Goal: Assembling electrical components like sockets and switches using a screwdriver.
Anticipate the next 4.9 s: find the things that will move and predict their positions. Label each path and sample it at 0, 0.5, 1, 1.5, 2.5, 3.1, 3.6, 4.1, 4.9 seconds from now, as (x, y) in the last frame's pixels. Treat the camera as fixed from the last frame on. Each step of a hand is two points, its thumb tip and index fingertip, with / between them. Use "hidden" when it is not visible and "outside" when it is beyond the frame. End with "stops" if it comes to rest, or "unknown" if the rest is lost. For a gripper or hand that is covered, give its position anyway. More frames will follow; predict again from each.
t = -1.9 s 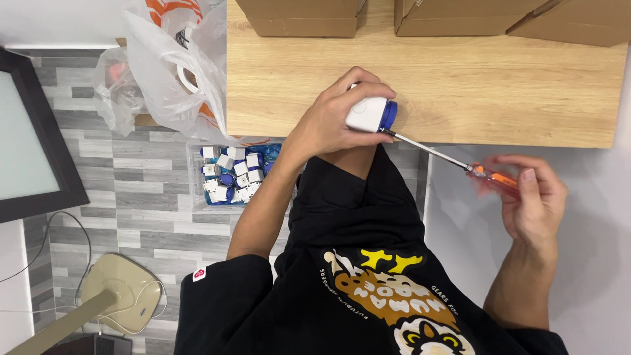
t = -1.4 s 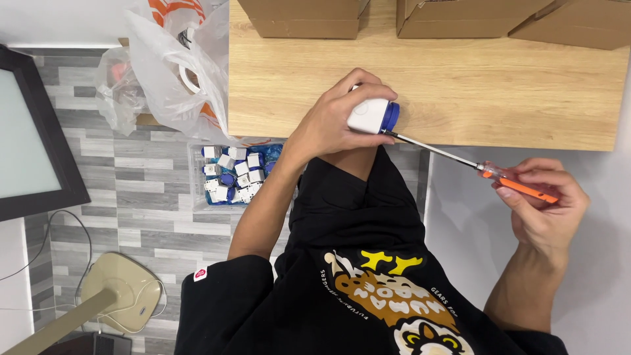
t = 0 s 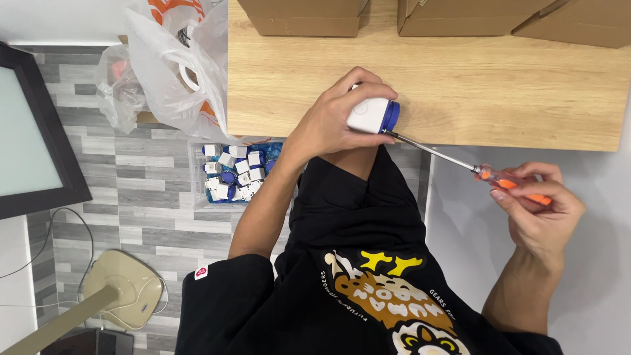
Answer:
orange-handled screwdriver: (475, 170) (469, 173) (464, 174) (473, 174) (481, 174) (477, 168) (471, 154) (466, 152) (486, 143)
white socket housing: (367, 114) (368, 114) (367, 114) (369, 114) (368, 109) (370, 114) (363, 99) (361, 99) (354, 94)
blue and black flip-lid socket: (390, 116) (391, 116) (391, 116) (392, 115) (392, 116) (389, 113) (384, 94) stops
small metal screw: (384, 131) (384, 132) (383, 131) (384, 130) hidden hidden (386, 106) (382, 106) hidden
left hand: (395, 144)/(396, 99) (396, 144)/(396, 99) (394, 143)/(396, 98) (395, 139)/(397, 99) (395, 133)/(399, 103) (380, 125)/(386, 120) (389, 107)/(381, 104) (379, 105)/(379, 106) (357, 19)/(355, 5)
right hand: (497, 194)/(516, 188) (494, 191)/(499, 179) (503, 184)/(490, 176) (494, 202)/(512, 197) (500, 197)/(522, 207) (494, 195)/(518, 202) (489, 182)/(512, 189) (483, 179)/(506, 186) (500, 174)/(527, 179)

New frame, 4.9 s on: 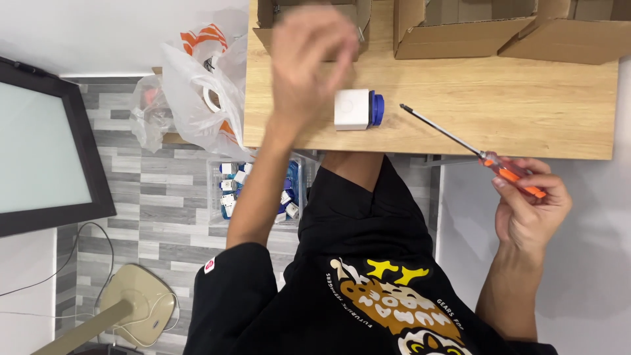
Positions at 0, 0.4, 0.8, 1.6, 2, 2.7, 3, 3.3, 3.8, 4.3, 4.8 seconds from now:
orange-handled screwdriver: (480, 155) (475, 132) (439, 97) (475, 97) stops
white socket housing: (351, 109) (351, 109) (353, 111) (351, 108) (352, 97) (348, 89) stops
blue and black flip-lid socket: (377, 109) (377, 109) (376, 110) (375, 107) (400, 103) (422, 96) (426, 98) (431, 98) (450, 91) (449, 97) (435, 99)
black square gasket: (371, 108) (371, 108) (370, 109) (371, 108) (402, 102) (419, 100) (422, 104) (425, 103) (442, 94) (453, 90) (521, 55)
left hand: (352, 48)/(349, 38) (362, 87)/(358, 61) (381, 139)/(372, 82) (366, 133)/(366, 83) (367, 123)/(359, 73) (421, 123)/(414, 83) (427, 125)/(424, 74) (434, 123)/(435, 78) (454, 114)/(442, 108) (473, 92)/(458, 87) outside
right hand: (494, 183)/(518, 187) (493, 155)/(511, 158) (459, 114)/(469, 103) (365, 131)/(371, 83) (394, 124)/(401, 79) (444, 97)/(431, 68) (447, 93)/(431, 65) (452, 92)/(434, 67) (471, 85)/(447, 63) (473, 86)/(451, 67) (457, 89)/(442, 78)

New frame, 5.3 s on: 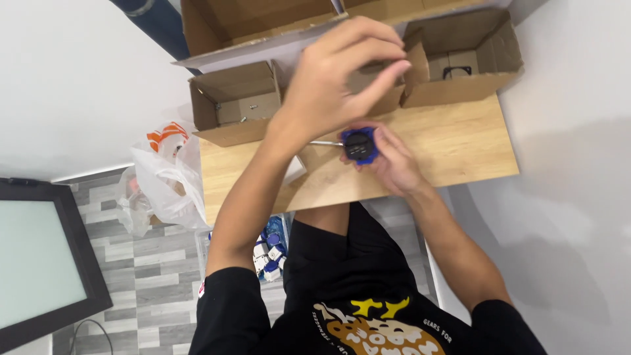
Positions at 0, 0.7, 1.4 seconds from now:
blue and black flip-lid socket: (359, 146) outside (282, 28)
left hand: (408, 66)/(406, 61) (296, 43)/outside (287, 58)/outside
right hand: (377, 129)/(357, 124) outside (319, 52)/outside

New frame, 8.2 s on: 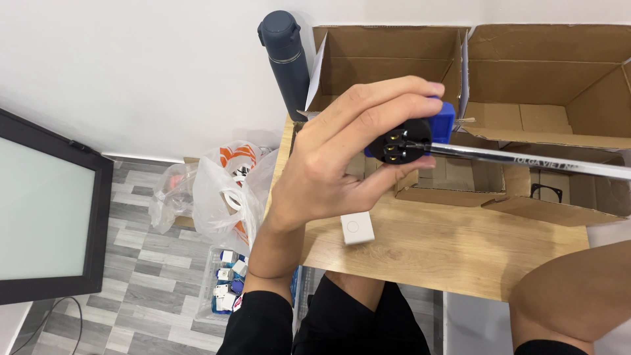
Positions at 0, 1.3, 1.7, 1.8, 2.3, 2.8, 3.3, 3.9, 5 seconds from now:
orange-handled screwdriver: hidden hidden hidden hidden (622, 150) (493, 160) (605, 168) outside (538, 213)
blue and black flip-lid socket: (412, 133) (401, 131) (404, 125) (409, 129) (439, 123) (441, 131) (469, 167) (473, 186) (462, 152)
left hand: (438, 155)/(434, 106) (427, 146)/(424, 99) (424, 140)/(428, 97) (433, 143)/(432, 96) (424, 149)/(445, 75) (420, 98)/(476, 89) (444, 120)/(511, 146) (469, 145)/(518, 175) (428, 129)/(487, 114)

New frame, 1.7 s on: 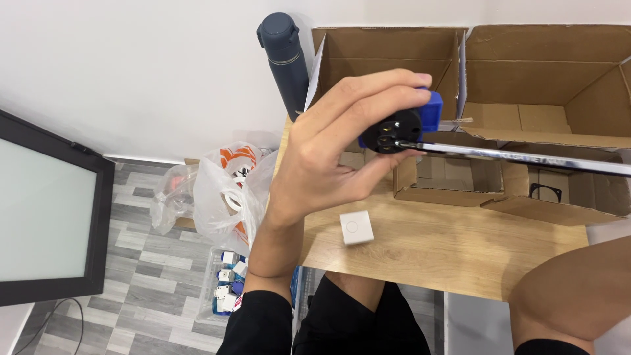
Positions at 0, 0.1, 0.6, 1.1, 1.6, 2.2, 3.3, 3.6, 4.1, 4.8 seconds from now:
orange-handled screwdriver: hidden hidden (620, 147) (491, 158) (603, 165) outside (537, 211) (560, 161) (534, 170) (425, 216)
blue and black flip-lid socket: (401, 124) (406, 128) (436, 122) (439, 130) (467, 166) (472, 185) (460, 151) (453, 144) (460, 165) (374, 93)
left hand: (421, 139)/(424, 96) (430, 142)/(428, 95) (421, 148)/(441, 74) (418, 98)/(473, 88) (442, 120)/(509, 144) (467, 144)/(516, 174) (425, 128)/(484, 113) (431, 164)/(473, 110) (466, 204)/(486, 119) (394, 102)/(379, 84)

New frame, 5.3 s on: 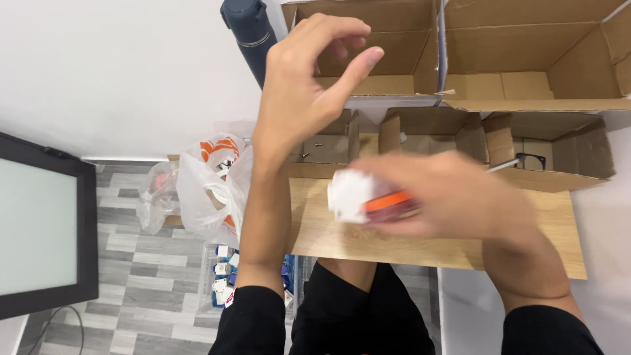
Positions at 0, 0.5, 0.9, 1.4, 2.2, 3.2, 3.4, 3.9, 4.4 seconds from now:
orange-handled screwdriver: (409, 200) (510, 185) (534, 160) (522, 169) (537, 159) (625, 193) outside (586, 154) (578, 108)
white socket housing: (353, 196) (449, 143) (465, 159) (474, 152) (480, 162) (444, 144) (443, 133) (462, 128) (501, 98)
left hand: (377, 58)/(368, 41) (424, 165)/(433, 86) (414, 175)/(437, 110) (424, 167)/(425, 61) (424, 174)/(461, 132) (433, 164)/(404, 74) (421, 148)/(413, 84) (422, 138)/(439, 120) (449, 141)/(452, 98)
right hand: (374, 229)/(359, 178) (454, 190)/(485, 108) (479, 193)/(518, 59) (439, 151)/(512, 89) (455, 173)/(502, 73) (550, 195)/(565, 118) outside/(603, 153) (511, 151)/(540, 85) (480, 128)/(539, 35)

